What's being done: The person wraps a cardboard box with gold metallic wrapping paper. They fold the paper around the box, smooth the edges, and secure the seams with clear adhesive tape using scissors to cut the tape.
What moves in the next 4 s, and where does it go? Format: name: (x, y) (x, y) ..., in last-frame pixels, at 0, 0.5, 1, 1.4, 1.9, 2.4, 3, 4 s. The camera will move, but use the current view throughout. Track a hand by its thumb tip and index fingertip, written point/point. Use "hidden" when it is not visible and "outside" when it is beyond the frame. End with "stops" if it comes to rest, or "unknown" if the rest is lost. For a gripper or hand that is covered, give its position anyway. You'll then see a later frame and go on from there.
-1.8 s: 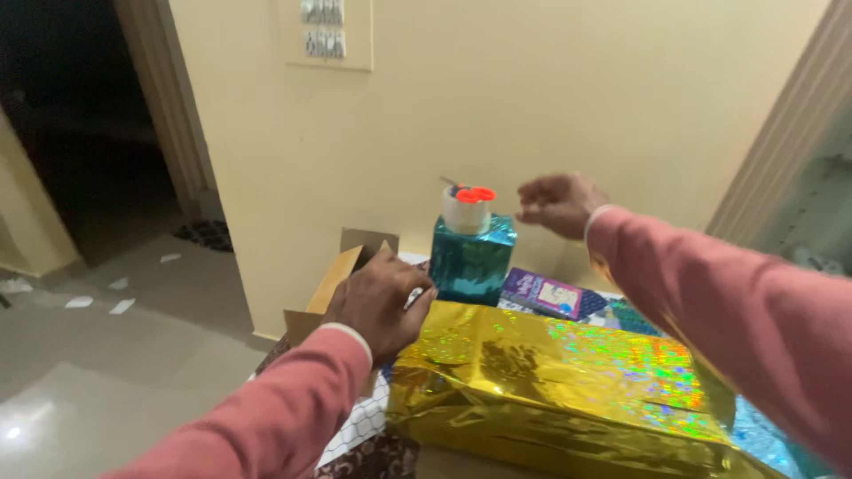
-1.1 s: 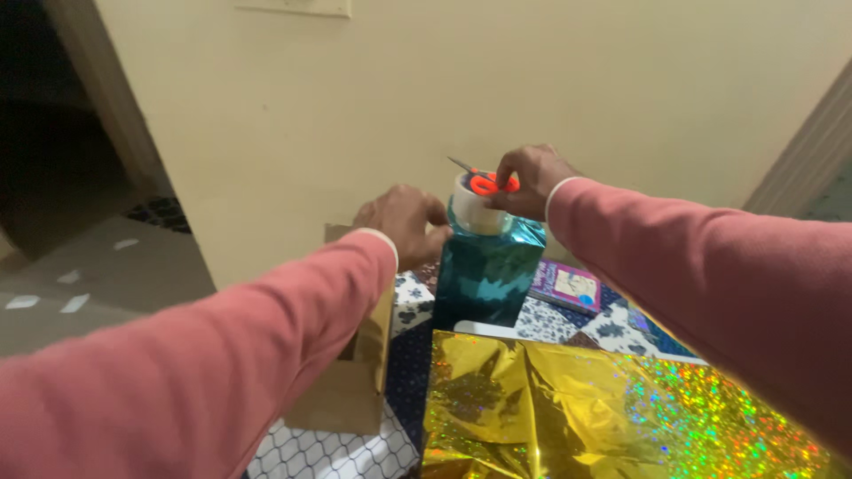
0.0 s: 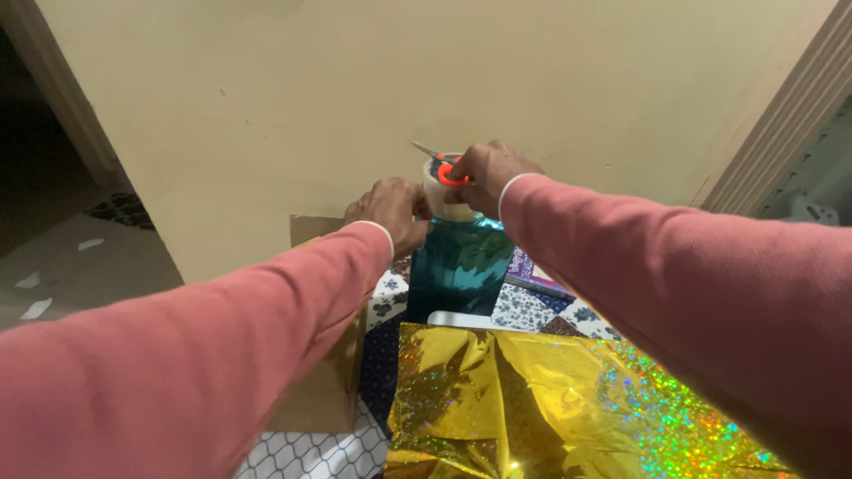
orange-handled scissors: (445, 165) (555, 119) (580, 149) (479, 172) (506, 140) (654, 215) outside outside
narrow clear tape roll: (445, 210) (468, 205) (445, 192) (392, 176) (377, 198) (504, 231) (790, 342) outside
wide tape roll with blue core: (447, 184) (542, 142) (568, 172) (480, 191) stops
left hand: (420, 227)/(427, 219) (461, 240)/(476, 189) (427, 212)/(442, 196) (371, 207)/(384, 187) (353, 226)/(370, 206) (470, 273)/(483, 238) (782, 417)/(715, 355) outside
right hand: (451, 198)/(451, 180) (552, 158)/(560, 136) (581, 184)/(585, 165) (484, 200)/(487, 184) (503, 164)/(513, 158) (671, 206)/(639, 218) outside/(789, 297) outside

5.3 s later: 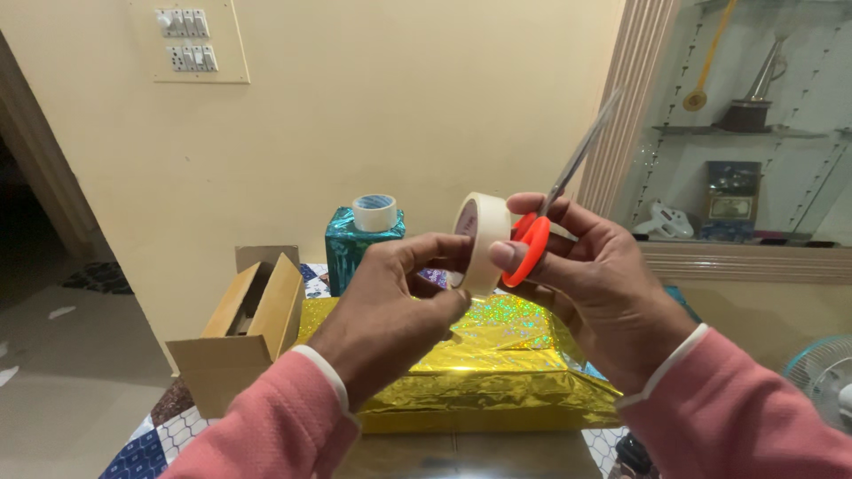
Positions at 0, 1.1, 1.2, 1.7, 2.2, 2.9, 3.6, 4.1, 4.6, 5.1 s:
orange-handled scissors: (543, 218) (559, 233) (559, 230) (516, 281) (551, 248) (483, 311) (475, 340) stops
narrow clear tape roll: (479, 243) (473, 249) (475, 252) (473, 279) (482, 273) (405, 269) (440, 249) (463, 230) (453, 196) (473, 197)
left hand: (458, 300)/(479, 255) (474, 311)/(482, 274) (468, 314)/(481, 275) (468, 294)/(480, 262) (466, 319)/(484, 280) (427, 295)/(421, 285) (452, 288)/(451, 267) (476, 282)/(473, 252) (473, 190)/(472, 184) (499, 239)/(504, 207)
right hand: (515, 252)/(517, 213) (531, 245)/(535, 222) (526, 248)/(536, 222) (491, 323)/(497, 286) (521, 264)/(530, 244) (490, 341)/(502, 312) (478, 226)/(454, 246) (495, 209)/(471, 210) (490, 238)/(472, 223) (511, 172)/(477, 171)

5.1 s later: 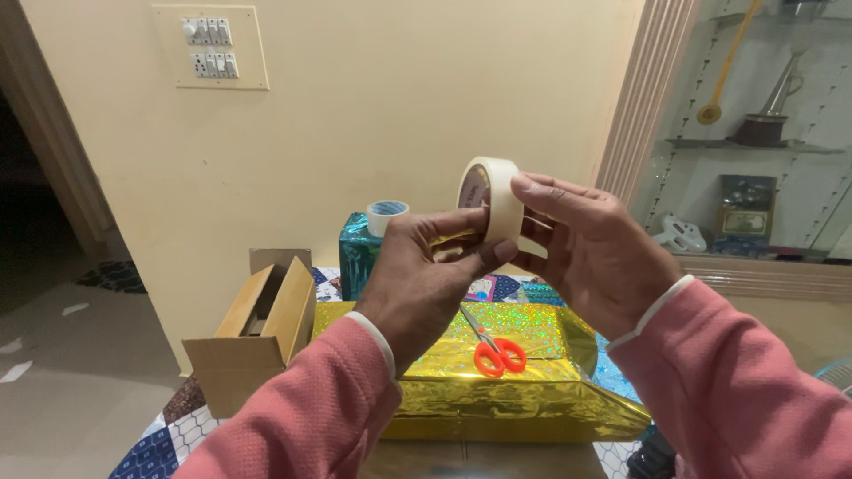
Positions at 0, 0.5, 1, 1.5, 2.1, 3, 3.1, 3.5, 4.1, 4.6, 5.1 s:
narrow clear tape roll: (489, 206) (494, 202) (500, 228) (498, 240) (499, 240) (497, 189) (506, 190) (511, 201) (516, 213) (514, 222) (517, 226)
left hand: (514, 248)/(519, 217) (511, 261)/(516, 227) (514, 281)/(521, 242) (511, 292)/(518, 267) (508, 295)/(516, 268) (515, 211)/(530, 209) (512, 219)/(532, 209) (510, 245)/(524, 228) (506, 277)/(522, 244) (508, 283)/(512, 266) (513, 286)/(524, 259)
right hand: (527, 183)/(493, 181) (533, 184)/(506, 187) (526, 186)/(494, 204) (518, 200)/(501, 210) (523, 208)/(509, 218) (519, 189)/(474, 167) (525, 194)/(481, 163) (541, 166)/(496, 163) (547, 161)/(515, 184) (542, 168)/(522, 195) (544, 174)/(521, 198)

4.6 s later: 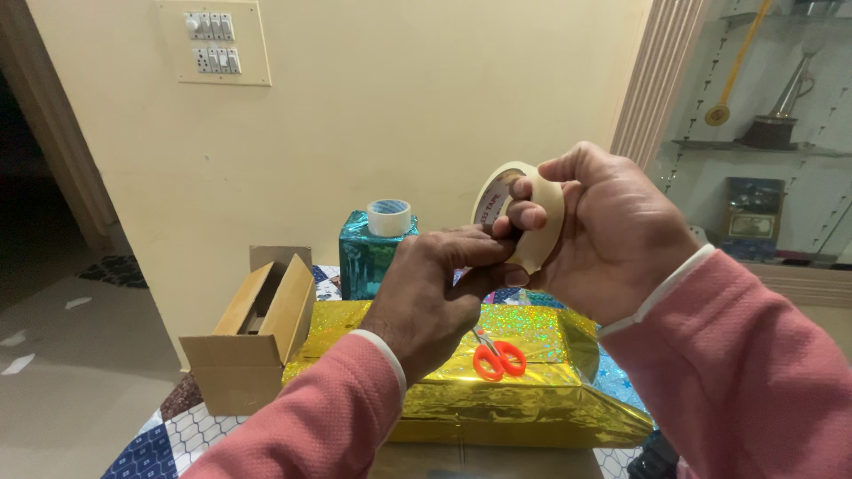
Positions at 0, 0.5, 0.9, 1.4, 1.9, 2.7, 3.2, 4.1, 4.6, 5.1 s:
left hand: (511, 281)/(515, 263) (516, 283)/(527, 256) (518, 286)/(529, 257) (504, 283)/(524, 252) (509, 290)/(523, 265) (512, 293)/(524, 259) (504, 294)/(521, 262) stops
right hand: (548, 163)/(528, 190) (550, 169)/(526, 193) (548, 168)/(531, 196) (558, 180)/(534, 196) (550, 187)/(537, 211) (543, 195)/(531, 207) (555, 185)/(523, 205) (549, 183)/(523, 204) (556, 187)/(506, 199) (559, 195)/(507, 205)

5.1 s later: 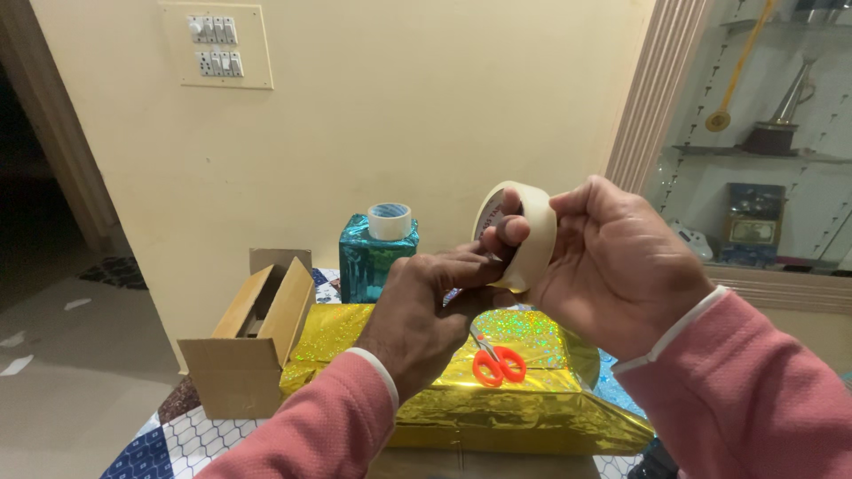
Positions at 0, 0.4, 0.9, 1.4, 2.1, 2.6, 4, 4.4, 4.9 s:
narrow clear tape roll: (515, 236) (516, 238) (513, 251) (470, 229) (473, 227) (470, 214) (493, 227) stops
left hand: (501, 297)/(520, 268) (499, 300)/(523, 263) (525, 285)/(534, 271) (492, 281)/(483, 252) (458, 288)/(480, 275) (469, 269)/(486, 249) (500, 201)/(509, 216) (501, 202)/(507, 217) (502, 201)/(511, 210)
right hand: (559, 201)/(507, 211) (556, 203)/(504, 206) (518, 231)/(479, 236) (520, 225)/(516, 236) (528, 240)/(529, 258) (531, 239)/(523, 249) (524, 226)/(507, 237) (523, 224)/(508, 238) (526, 236)/(506, 245)

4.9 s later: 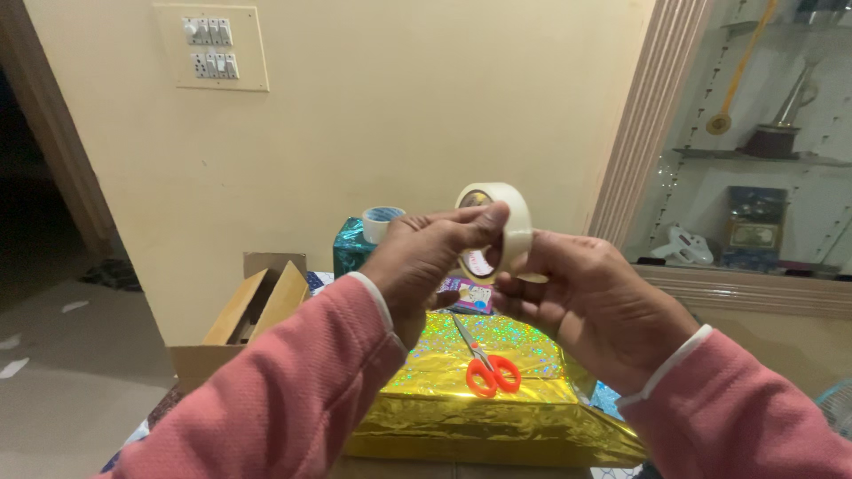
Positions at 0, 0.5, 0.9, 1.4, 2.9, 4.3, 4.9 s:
narrow clear tape roll: (491, 233) (499, 231) (485, 238) (486, 237) (457, 218) (456, 211) (462, 213)
left hand: (499, 209)/(508, 217) (498, 213)/(505, 218) (476, 177)/(515, 216) (494, 178)/(528, 214) (502, 198)/(517, 220) (491, 182)/(518, 204) (494, 188)/(523, 206)
right hand: (523, 245)/(503, 253) (521, 243)/(501, 251) (523, 228)/(486, 234) (539, 228)/(515, 248) (524, 250)/(511, 259) (533, 237)/(523, 246) (528, 222)/(526, 251)

